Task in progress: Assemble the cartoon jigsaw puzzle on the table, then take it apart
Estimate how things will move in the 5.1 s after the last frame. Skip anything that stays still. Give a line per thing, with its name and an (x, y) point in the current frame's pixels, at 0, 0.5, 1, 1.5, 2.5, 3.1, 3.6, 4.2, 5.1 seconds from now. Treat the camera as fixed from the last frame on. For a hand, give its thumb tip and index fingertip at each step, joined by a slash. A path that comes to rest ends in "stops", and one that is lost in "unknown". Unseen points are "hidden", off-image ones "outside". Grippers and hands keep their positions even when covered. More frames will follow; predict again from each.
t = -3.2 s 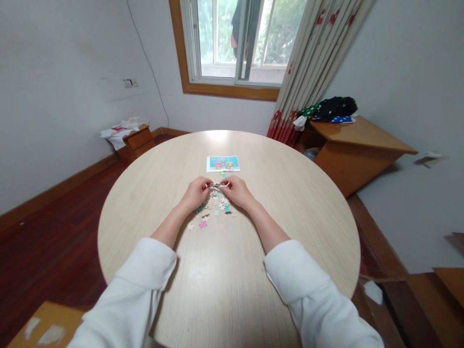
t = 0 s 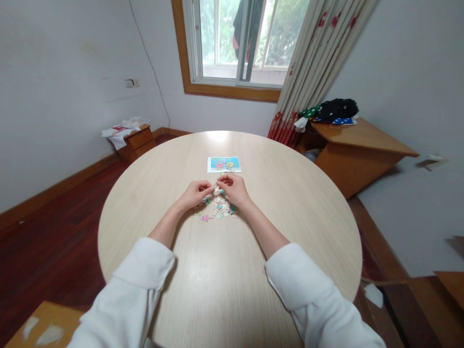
left hand: (218, 189)/(212, 194) (217, 188)/(211, 194) (214, 198)/(215, 187) (212, 194)/(216, 192) (217, 185)/(212, 187) (208, 180)/(204, 185) (207, 180)/(203, 186) (207, 180)/(202, 186) (208, 208)/(213, 196)
right hand: (216, 184)/(217, 182) (225, 176)/(224, 177) (219, 189)/(217, 180) (218, 194)/(215, 181) (218, 182)/(217, 172) (223, 178)/(222, 158) (221, 179)/(216, 151) (221, 172)/(220, 175) (226, 202)/(220, 196)

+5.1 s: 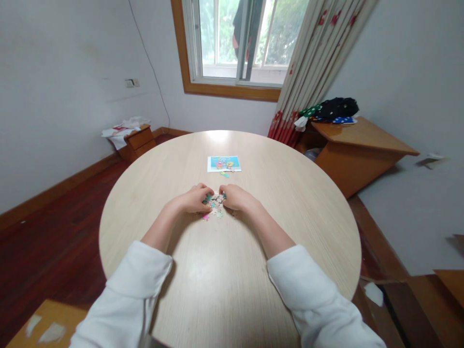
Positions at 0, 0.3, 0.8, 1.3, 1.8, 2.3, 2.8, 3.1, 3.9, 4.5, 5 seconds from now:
left hand: (208, 209)/(213, 197) (209, 194)/(214, 193) (211, 182)/(213, 184) (210, 198)/(209, 195) (207, 196)/(210, 194) (208, 196)/(210, 195) (213, 190)/(211, 193) (217, 190)/(210, 195) (207, 184)/(198, 193) (212, 191)/(211, 185) (209, 189)/(210, 190)
right hand: (226, 203)/(220, 197) (224, 191)/(218, 191) (229, 178)/(216, 178) (214, 197)/(211, 194) (213, 198)/(213, 194) (212, 197)/(212, 195) (216, 190)/(212, 190) (217, 189)/(212, 189) (226, 186)/(227, 183) (223, 189)/(223, 189) (224, 185)/(221, 185)

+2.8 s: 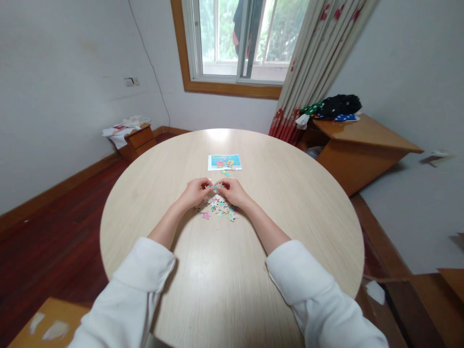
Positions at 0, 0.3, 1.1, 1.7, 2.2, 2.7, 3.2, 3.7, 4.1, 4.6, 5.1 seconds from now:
left hand: (214, 188)/(212, 190) (218, 188)/(211, 192) (208, 181)/(199, 191) (213, 188)/(211, 183) (209, 187)/(210, 188) (205, 183)/(206, 187) (212, 188)/(213, 182) (218, 186)/(220, 189) (210, 179)/(215, 181) (213, 231)/(213, 188) (229, 211)/(226, 189)
right hand: (217, 187)/(213, 188) (218, 187)/(213, 187) (227, 184)/(228, 181) (224, 187)/(224, 186) (225, 182)/(222, 183) (229, 176)/(227, 174) (230, 176)/(226, 176) (233, 171)/(229, 175) (222, 180)/(219, 182) (218, 229)/(222, 188) (222, 197)/(220, 193)

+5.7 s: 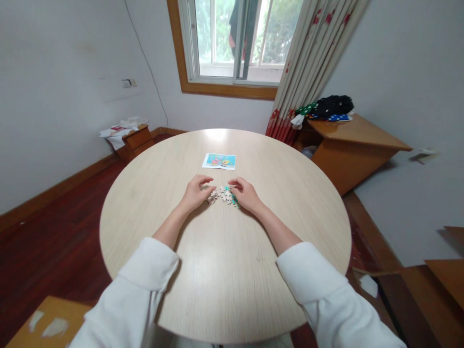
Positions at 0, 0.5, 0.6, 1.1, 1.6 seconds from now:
left hand: (215, 187)/(214, 181) (209, 213)/(203, 182) (216, 209)/(209, 182) (226, 192)/(224, 180) (219, 172)/(220, 175)
right hand: (231, 187)/(227, 183) (229, 212)/(237, 183) (223, 208)/(231, 183) (227, 186)/(222, 179) (226, 170)/(221, 169)

